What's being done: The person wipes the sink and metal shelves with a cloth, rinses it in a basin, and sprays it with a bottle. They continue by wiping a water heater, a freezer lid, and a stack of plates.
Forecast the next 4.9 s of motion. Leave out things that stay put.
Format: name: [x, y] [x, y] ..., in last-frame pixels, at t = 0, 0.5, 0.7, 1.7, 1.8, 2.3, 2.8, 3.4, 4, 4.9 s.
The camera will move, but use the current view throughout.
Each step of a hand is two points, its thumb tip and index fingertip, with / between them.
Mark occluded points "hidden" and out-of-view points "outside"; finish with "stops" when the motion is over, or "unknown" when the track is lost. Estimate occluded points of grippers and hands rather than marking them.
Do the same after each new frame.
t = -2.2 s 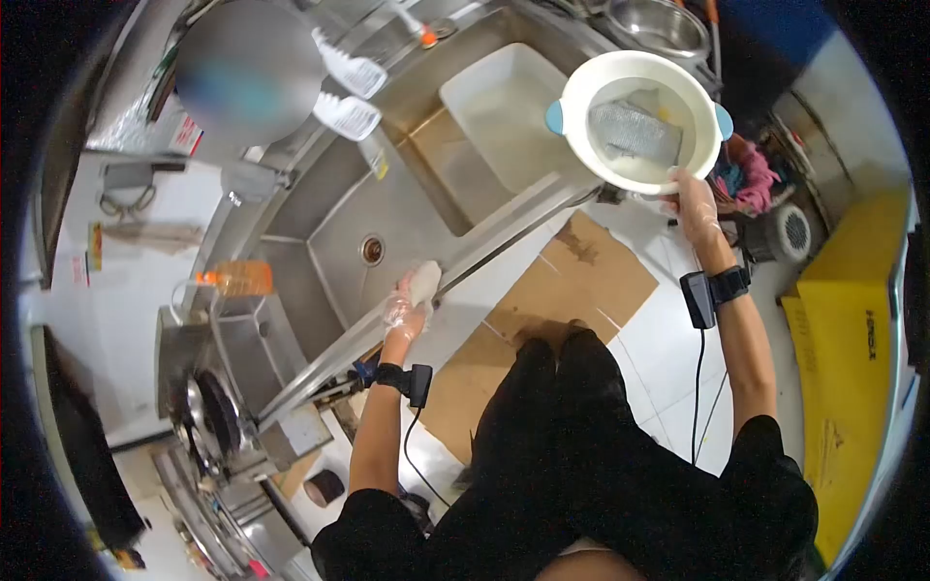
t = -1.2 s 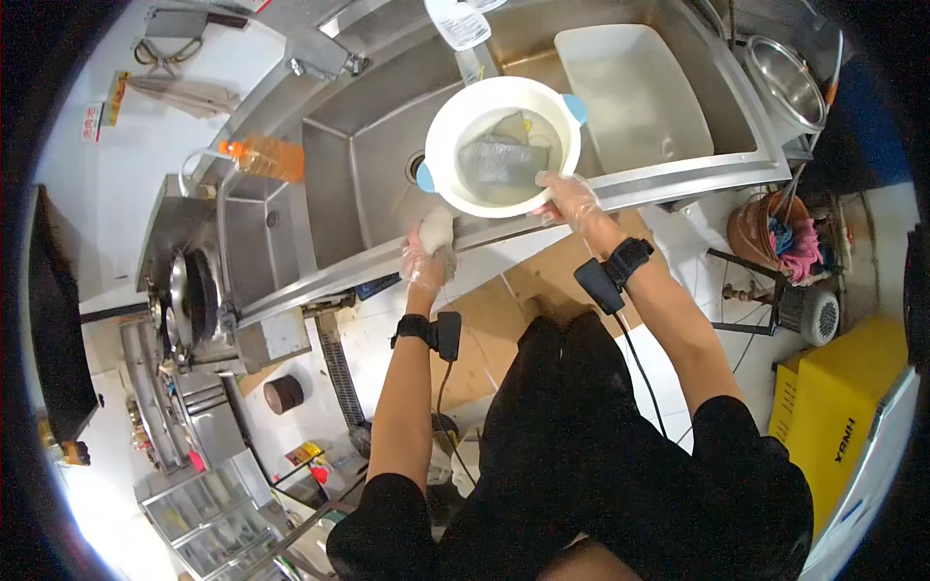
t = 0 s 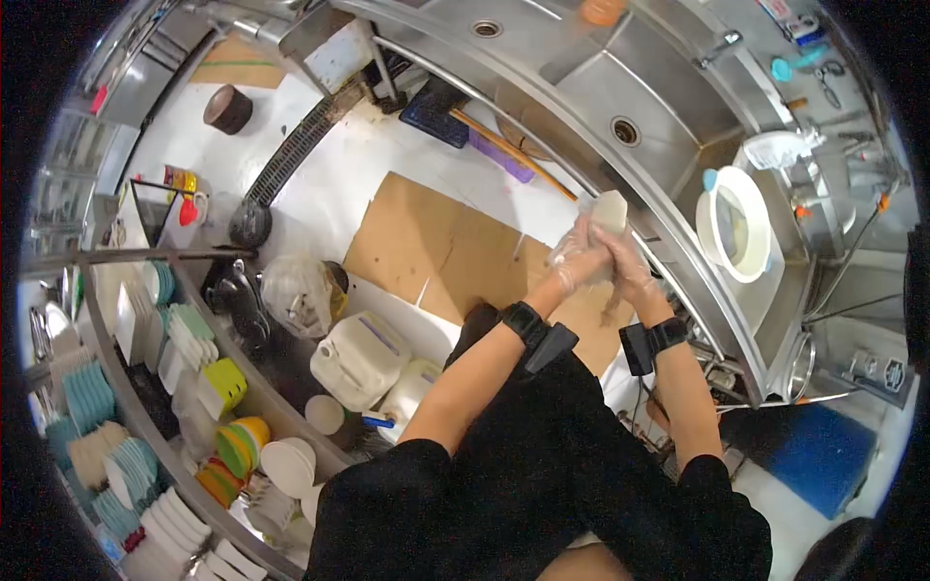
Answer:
light gray cleaning cloth: [609, 214] [629, 175] [610, 159] [540, 197] [536, 196] [498, 127] [443, 65] [477, 82] [381, 31] [397, 51]
left hand: [614, 247]/[589, 213] [519, 252]/[506, 233] [508, 261]/[498, 247] [558, 207]/[542, 194] [546, 199]/[531, 191] [513, 129]/[472, 126] [457, 68]/[428, 54] [490, 84]/[466, 70] [385, 27]/[370, 26] [403, 51]/[383, 49]
right hand: [600, 227]/[597, 214] [633, 199]/[639, 155] [622, 181]/[611, 142] [555, 229]/[554, 188] [564, 199]/[551, 167] [508, 95]/[492, 67] [454, 56]/[438, 35] stops

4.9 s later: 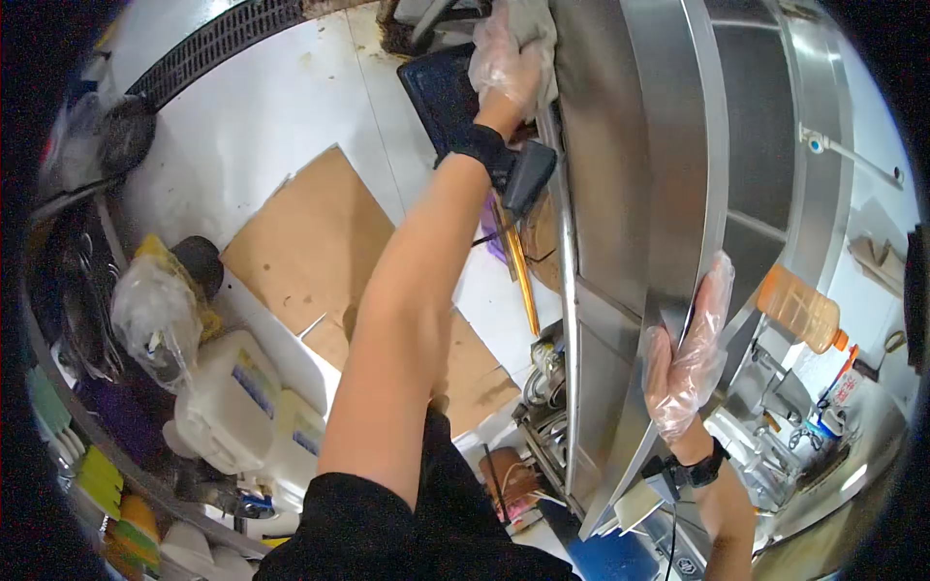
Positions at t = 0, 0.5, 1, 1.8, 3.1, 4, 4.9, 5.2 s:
light gray cleaning cloth: [529, 36] [566, 221] [573, 357] [555, 482] [595, 528] [569, 455] [585, 445] [570, 436]
left hand: [539, 48]/[508, 5] [565, 239]/[548, 199] [568, 371]/[561, 346] [556, 487]/[554, 468] [600, 501]/[607, 502] [600, 500]/[610, 504] unknown
right hand: [672, 325]/[709, 270] [665, 326]/[706, 287] [664, 407]/[689, 395] [563, 506]/[571, 494] [585, 524]/[596, 533] [575, 454]/[562, 457] [583, 450]/[574, 443] [577, 432]/[570, 439]

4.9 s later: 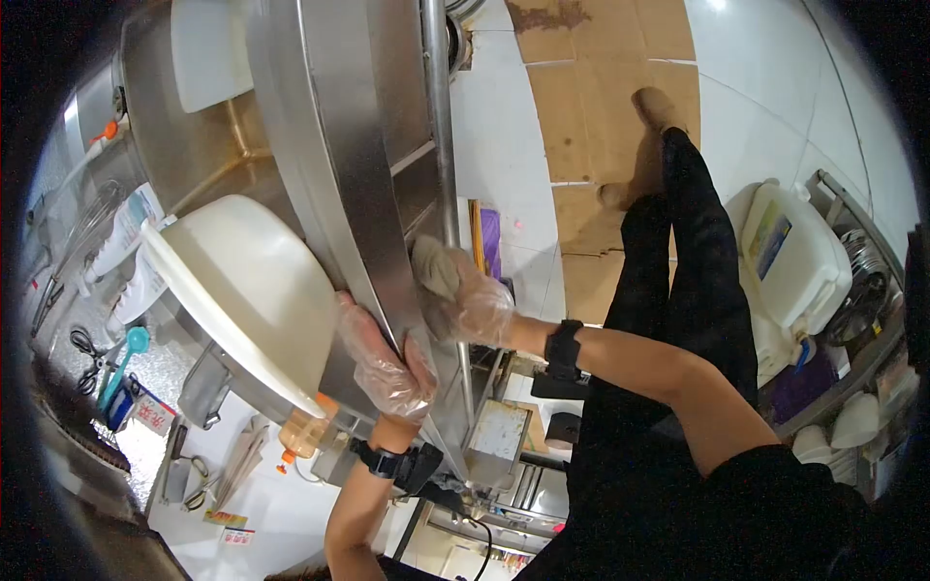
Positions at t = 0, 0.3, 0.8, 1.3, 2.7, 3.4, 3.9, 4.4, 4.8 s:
light gray cleaning cloth: [434, 272] [449, 209] [417, 112] [409, 137] outside outside outside [443, 53] outside
right hand: [445, 301]/[451, 249] [441, 241]/[449, 196] [418, 131]/[430, 82] [411, 149]/[383, 93] outside outside outside [457, 57]/[439, 19] outside

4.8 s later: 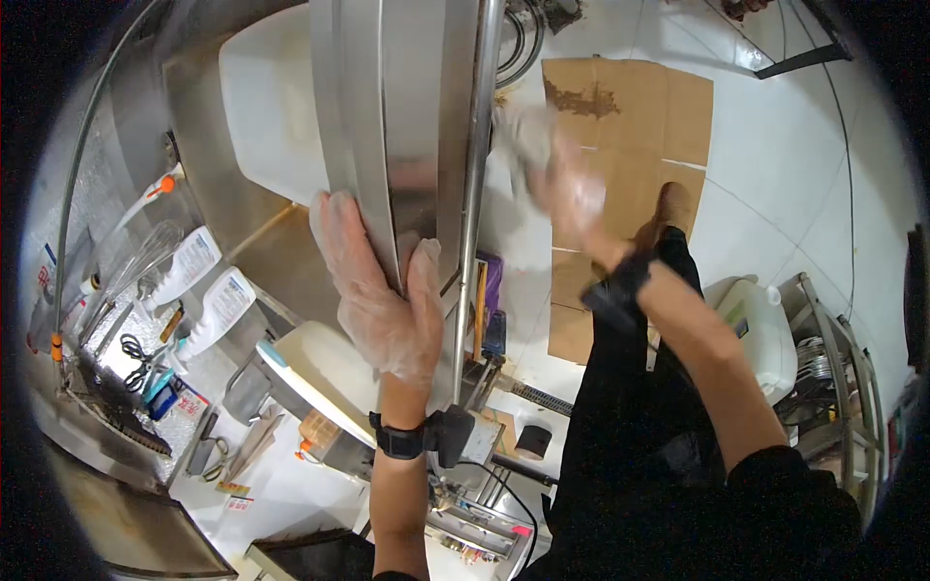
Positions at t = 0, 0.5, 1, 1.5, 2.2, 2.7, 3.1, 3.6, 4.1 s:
light gray cleaning cloth: [520, 144] [504, 273] [604, 396] [425, 501] [335, 414] [337, 391] stops
white spray bottle: [218, 311] [218, 311] [218, 311] [218, 311] [218, 311] [218, 311] [215, 312] [167, 410] outside
left hand: [421, 248]/[341, 201] [418, 246]/[343, 203] [483, 482]/[445, 458] [387, 526]/[400, 490] [291, 455]/[290, 420] [202, 387]/[198, 376] [186, 325]/[191, 304] [152, 419]/[145, 405] outside
right hand: [520, 171]/[537, 130] [519, 295]/[504, 264] [594, 473]/[593, 412] outside/[391, 546] [359, 484]/[337, 449] [457, 559]/[452, 536] outside outside outside

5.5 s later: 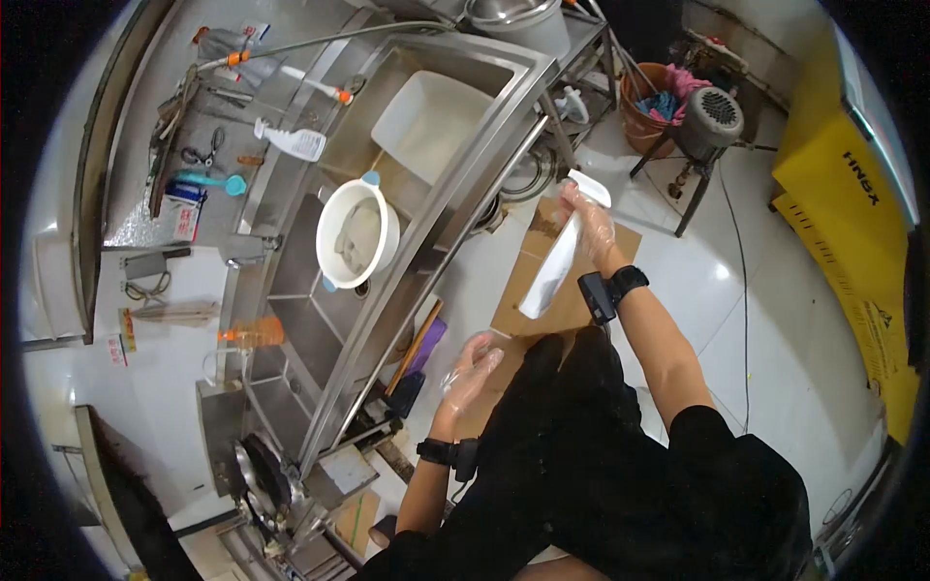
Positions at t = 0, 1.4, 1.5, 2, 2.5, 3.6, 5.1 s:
white plastic basin with blue handles: [357, 234] [357, 234] [357, 234] [357, 234] [357, 234] [370, 221] outside
light gray cleaning cloth: [359, 237] [359, 237] [359, 237] [359, 237] [359, 237] [369, 225] outside
white spray bottle: [559, 254] [250, 208] [273, 198] [294, 187] stops
left hand: [500, 352]/[487, 334] [258, 207]/[248, 210] [275, 196]/[265, 199] [295, 182]/[285, 187] [298, 194]/[282, 192] [351, 263]/[357, 259] outside
right hand: [568, 190]/[566, 188] [365, 203]/[373, 183] [369, 199]/[376, 182] [377, 202]/[386, 187] [352, 238]/[344, 209] [371, 199]/[394, 187] outside/[555, 8]

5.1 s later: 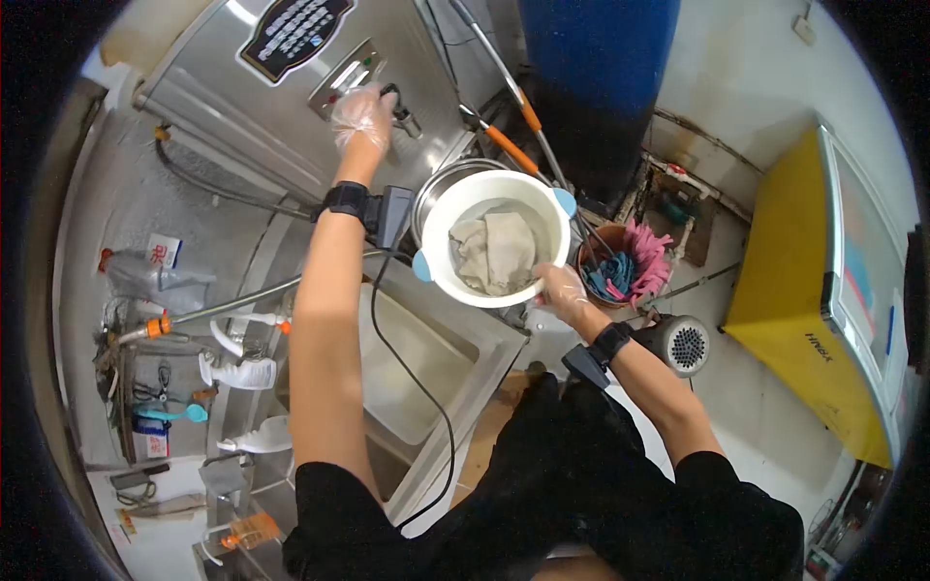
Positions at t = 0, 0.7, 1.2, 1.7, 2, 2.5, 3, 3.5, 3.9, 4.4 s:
white plastic basin with blue handles: [496, 238] [481, 206] [473, 204] stops
light gray cleaning cloth: [494, 250] [483, 217] [473, 215] stops
left hand: [393, 94]/[380, 93] [410, 107]/[397, 107] [405, 117]/[407, 115] [410, 121]/[411, 120] stops
right hand: [536, 266]/[533, 274] [516, 228]/[513, 240] [506, 224]/[504, 234] [505, 224]/[504, 232] [503, 229]/[503, 234] [504, 227]/[501, 234] [505, 220]/[502, 228] [509, 224]/[503, 235] [504, 229]/[498, 234] [501, 230]/[497, 234]

